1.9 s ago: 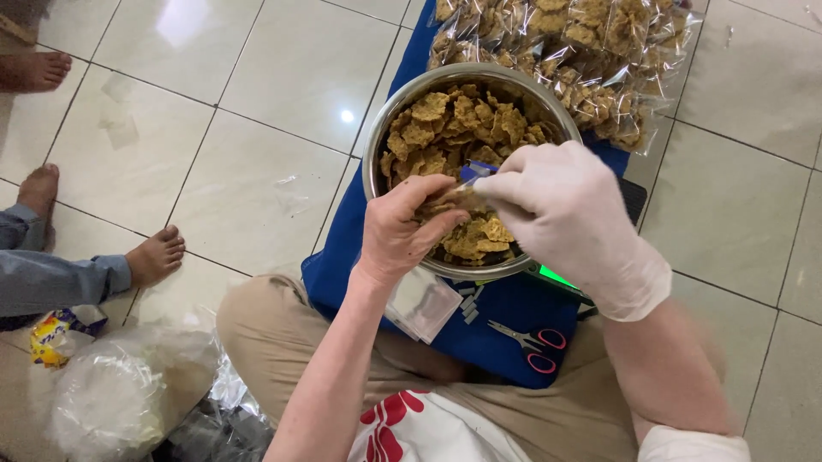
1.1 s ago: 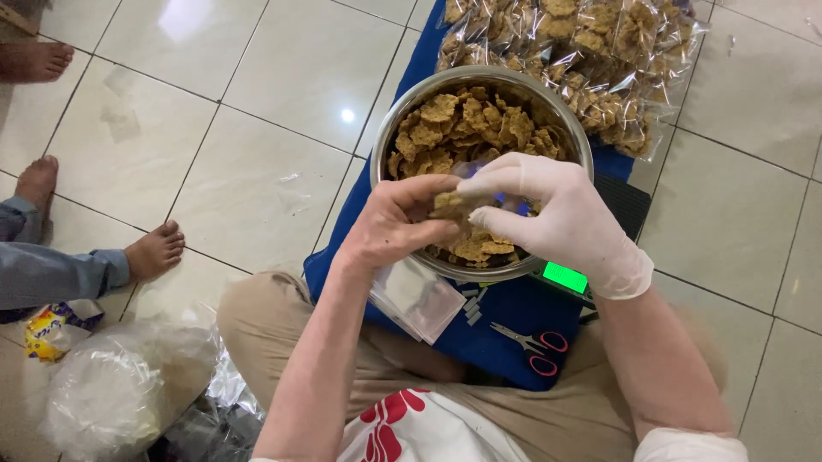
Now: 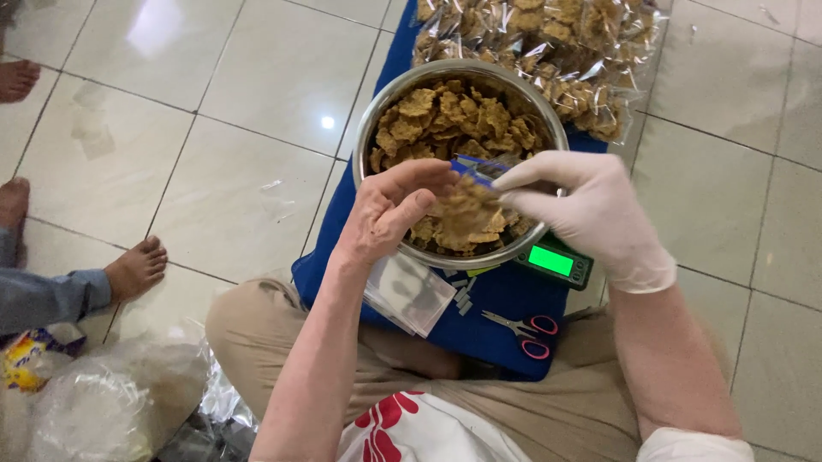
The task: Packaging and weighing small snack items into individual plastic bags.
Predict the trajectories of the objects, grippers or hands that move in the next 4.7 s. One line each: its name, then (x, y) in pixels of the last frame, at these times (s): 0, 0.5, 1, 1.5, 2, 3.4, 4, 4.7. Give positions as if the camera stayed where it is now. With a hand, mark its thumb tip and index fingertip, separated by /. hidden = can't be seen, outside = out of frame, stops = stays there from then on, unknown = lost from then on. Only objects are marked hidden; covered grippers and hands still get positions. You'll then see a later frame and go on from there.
clear plastic bag of snack chips: (467, 205) (619, 201) (589, 204) (588, 209) (588, 209) (598, 201) (375, 175) (385, 163)
left hand: (436, 191)/(451, 162) (460, 205)/(454, 175) (454, 202)/(450, 176) (450, 209)/(445, 181) (450, 210)/(446, 183) (459, 218)/(453, 157) (396, 206)/(373, 161) (403, 181)/(380, 152)
right hand: (504, 202)/(495, 186) (664, 213)/(670, 197) (627, 213)/(633, 202) (679, 224)/(666, 225) (675, 220)/(668, 224) (665, 219)/(675, 203) (449, 199)/(438, 212) (453, 205)/(460, 204)

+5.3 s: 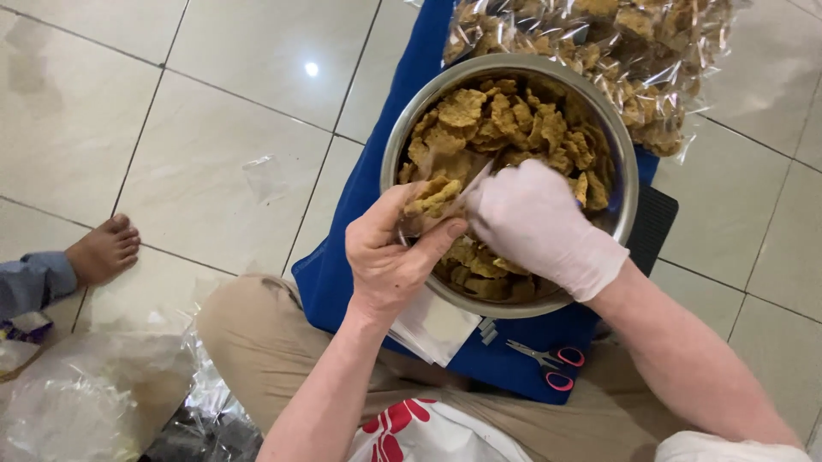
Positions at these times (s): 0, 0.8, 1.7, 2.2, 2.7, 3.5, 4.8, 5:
clear plastic bag of snack chips: (439, 196) (442, 199) (453, 204) (477, 220) (463, 233) (480, 271) (493, 246) (496, 249)
left hand: (460, 219)/(437, 188) (466, 220)/(446, 192) (472, 224)/(451, 194) (480, 241)/(468, 206) (479, 248)/(471, 217) (489, 248)/(501, 213) (508, 200)/(493, 182) (510, 199)/(496, 176)
right hand: (471, 208)/(489, 206) (485, 269)/(495, 252) (496, 266)/(490, 269) (554, 212)/(555, 184) (529, 233)/(506, 212) (524, 251)/(512, 239) (518, 205)/(519, 198) (520, 204)/(524, 195)

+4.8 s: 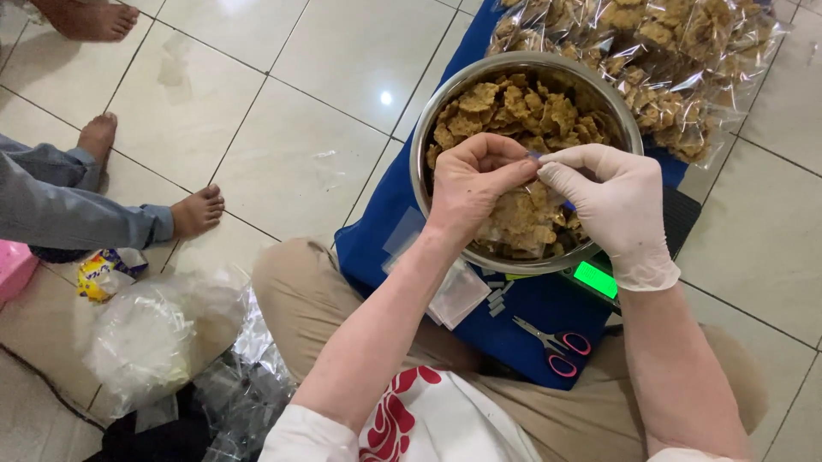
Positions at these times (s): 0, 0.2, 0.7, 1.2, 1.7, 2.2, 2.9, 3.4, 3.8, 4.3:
clear plastic bag of snack chips: (520, 209) (523, 212) (517, 221) (508, 220) (515, 229) (521, 240) (506, 244) (500, 236) (505, 237) (516, 235)
left hand: (535, 163)/(524, 151) (537, 163)/(527, 146) (523, 165)/(521, 163) (496, 188)/(504, 178) (492, 204)/(504, 196) (498, 212)/(507, 203) (477, 215)/(495, 203) (469, 206)/(485, 202) (474, 212)/(488, 217) (484, 219)/(492, 224)
right hand: (544, 170)/(546, 165) (547, 170)/(551, 162) (541, 187)/(537, 168) (532, 201)/(535, 180) (539, 208)/(547, 199) (548, 215)/(543, 203) (518, 214)/(516, 202) (516, 208)/(519, 196) (527, 213)/(527, 213) (528, 212)/(536, 206)

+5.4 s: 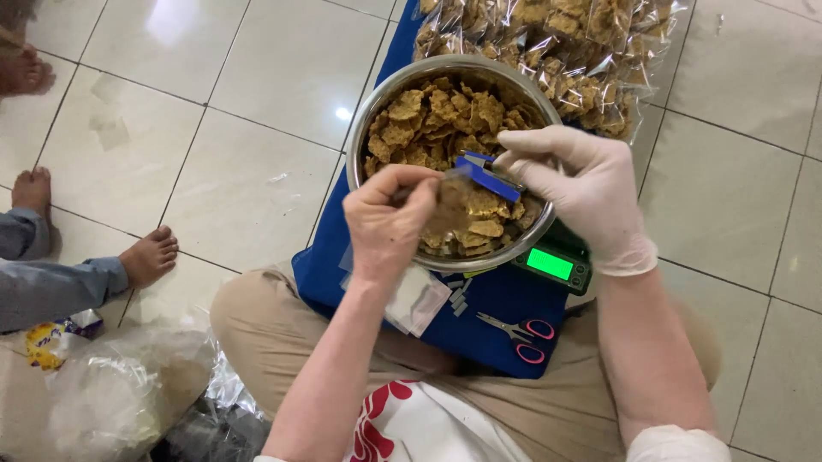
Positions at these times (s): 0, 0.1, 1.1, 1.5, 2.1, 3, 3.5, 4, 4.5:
blue stapler: (488, 177) (488, 177) (515, 136) (489, 152) (471, 158) (493, 145) (493, 150) (475, 153) (478, 154)
left hand: (428, 181)/(437, 177) (420, 176)/(428, 174) (425, 180)/(430, 177) (434, 184)/(443, 185) (439, 187)/(447, 187) (434, 182)/(438, 179) (438, 184)/(443, 186) (439, 185)/(447, 187) (443, 189)/(450, 191)
right hand: (501, 170)/(497, 145) (513, 170)/(504, 148) (531, 146)/(497, 122) (482, 186)/(481, 118) (464, 191)/(467, 136) (478, 169)/(491, 126) (479, 173)/(492, 125) (465, 178)/(474, 128) (465, 181)/(476, 134)

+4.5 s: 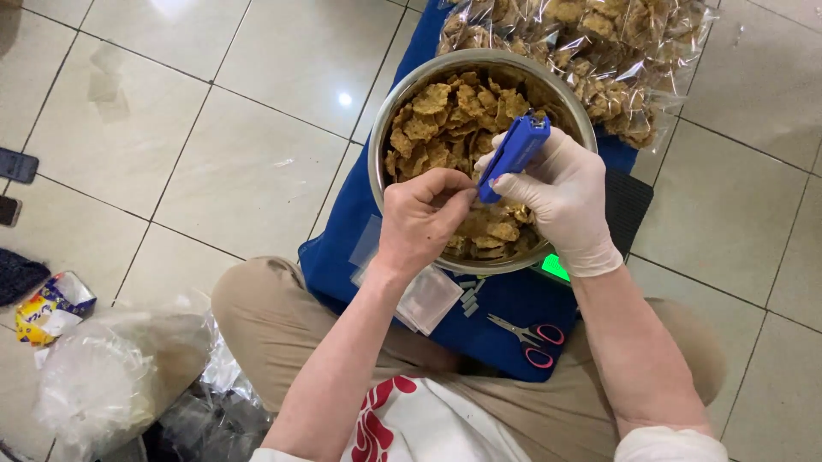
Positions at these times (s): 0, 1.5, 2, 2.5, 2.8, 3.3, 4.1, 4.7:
clear plastic bag of snack chips: (480, 216) (478, 207) (473, 189) (607, 53) (534, 3) outside hidden hidden
blue stapler: (512, 158) (516, 176) stops
left hand: (467, 191)/(475, 193) (461, 188)/(460, 175) (429, 168)/(438, 170) (453, 179)/(451, 160) (455, 181)/(457, 167) (452, 178)/(454, 164) (352, 215)/(358, 206) (375, 239)/(370, 247)
right hand: (491, 183)/(505, 137) (482, 180)/(485, 170) (486, 207)/(479, 177) (608, 77)/(618, 54) outside/(563, 2) (512, 183)/(501, 156) (448, 269)/(458, 248) (449, 268)/(455, 242)

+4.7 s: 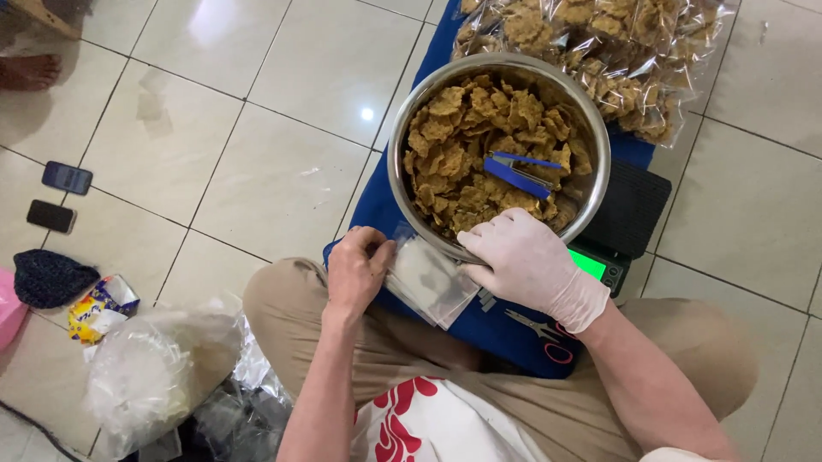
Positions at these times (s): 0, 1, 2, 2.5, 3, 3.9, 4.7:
empty clear plastic bag: (419, 267) (415, 263) (450, 271) (458, 288) (445, 268) (452, 280) (449, 216)
left hand: (390, 241)/(386, 248) (387, 251)/(390, 251) (435, 285)/(431, 286) (448, 290)/(454, 287) (448, 279)/(442, 282) (450, 286)/(439, 293) (442, 187)/(438, 210)
right hand: (462, 267)/(467, 242) (456, 272)/(457, 238) (447, 305)/(456, 274) (455, 315)/(442, 283) (470, 291)/(452, 279) (473, 280)/(460, 261) (553, 187)/(540, 179)

